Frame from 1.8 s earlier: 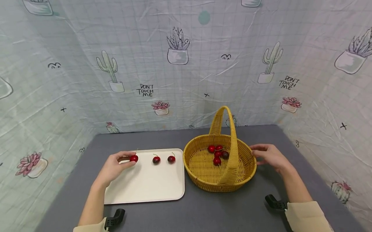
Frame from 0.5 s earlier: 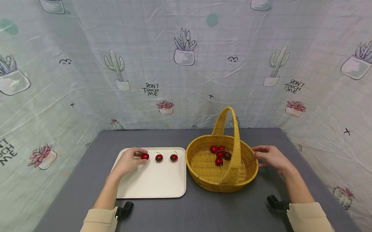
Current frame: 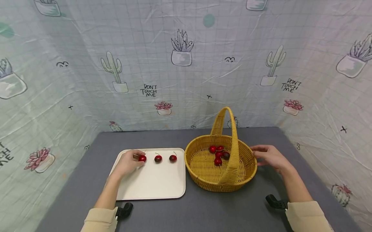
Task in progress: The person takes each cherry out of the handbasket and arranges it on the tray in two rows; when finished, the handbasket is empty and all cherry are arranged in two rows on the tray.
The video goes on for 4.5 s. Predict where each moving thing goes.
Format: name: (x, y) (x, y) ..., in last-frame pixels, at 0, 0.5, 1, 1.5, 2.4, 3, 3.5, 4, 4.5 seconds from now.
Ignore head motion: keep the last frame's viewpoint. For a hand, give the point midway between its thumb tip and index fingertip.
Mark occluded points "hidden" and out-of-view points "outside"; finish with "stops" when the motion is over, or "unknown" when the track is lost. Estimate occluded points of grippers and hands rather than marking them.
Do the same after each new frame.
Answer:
left hand: (143, 159) (144, 160) (143, 158) (164, 152) (213, 161) (220, 160) (219, 162) (219, 162) (218, 165)

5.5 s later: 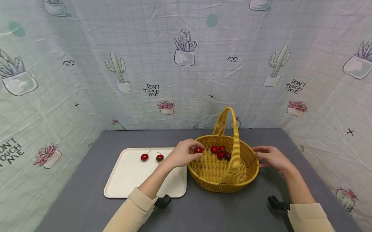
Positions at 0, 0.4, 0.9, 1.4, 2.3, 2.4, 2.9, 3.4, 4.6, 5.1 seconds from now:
red cherry: (199, 151) (180, 147) (156, 147) (135, 151) (130, 156) stops
left hand: (202, 152) (182, 148) (157, 148) (136, 150) (131, 157) (131, 157) (131, 151) (154, 148) (195, 150) (207, 153)

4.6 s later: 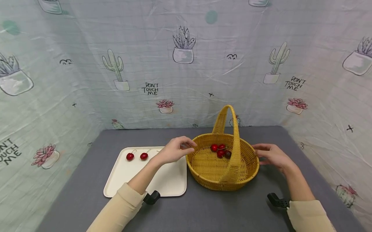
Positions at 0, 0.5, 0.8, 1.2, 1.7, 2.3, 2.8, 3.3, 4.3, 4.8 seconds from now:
red cherry: (214, 148) (214, 148) (214, 148) (214, 148) (215, 148) (215, 147) (213, 149) (212, 152) (208, 149) (203, 149)
left hand: (195, 149) (207, 152) (209, 150) (213, 149) (216, 148) (217, 148) (215, 150) (214, 152) (210, 149) (206, 149)

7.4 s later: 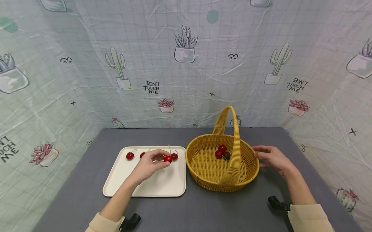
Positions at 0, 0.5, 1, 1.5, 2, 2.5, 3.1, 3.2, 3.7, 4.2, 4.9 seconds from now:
red cherry: (168, 159) (167, 168) (167, 172) (169, 174) stops
left hand: (169, 160) (169, 169) (169, 174) (171, 176) (171, 177) (172, 176) (173, 176) (172, 176) (173, 167) (184, 159) (203, 153)

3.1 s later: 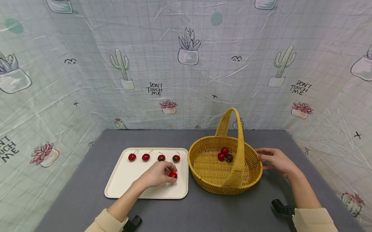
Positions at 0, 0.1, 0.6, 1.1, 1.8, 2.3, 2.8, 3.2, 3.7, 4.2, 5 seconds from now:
left hand: (175, 178) (175, 177) (175, 168) (187, 160) (207, 155) (214, 155) (222, 155) (222, 156) (221, 157) (222, 160) (221, 161)

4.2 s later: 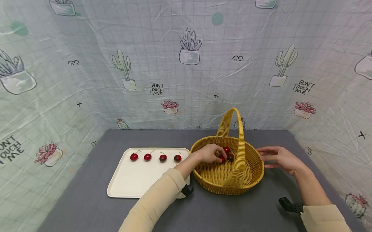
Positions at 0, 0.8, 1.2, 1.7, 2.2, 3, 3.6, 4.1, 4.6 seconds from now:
red cherry: (223, 160) (221, 160) (220, 159) (214, 154) (207, 150) (193, 152) (182, 156) (173, 162) (165, 169)
left hand: (223, 160) (222, 161) (221, 161) (216, 155) (209, 151) (194, 154) (182, 157) (174, 163) (166, 170)

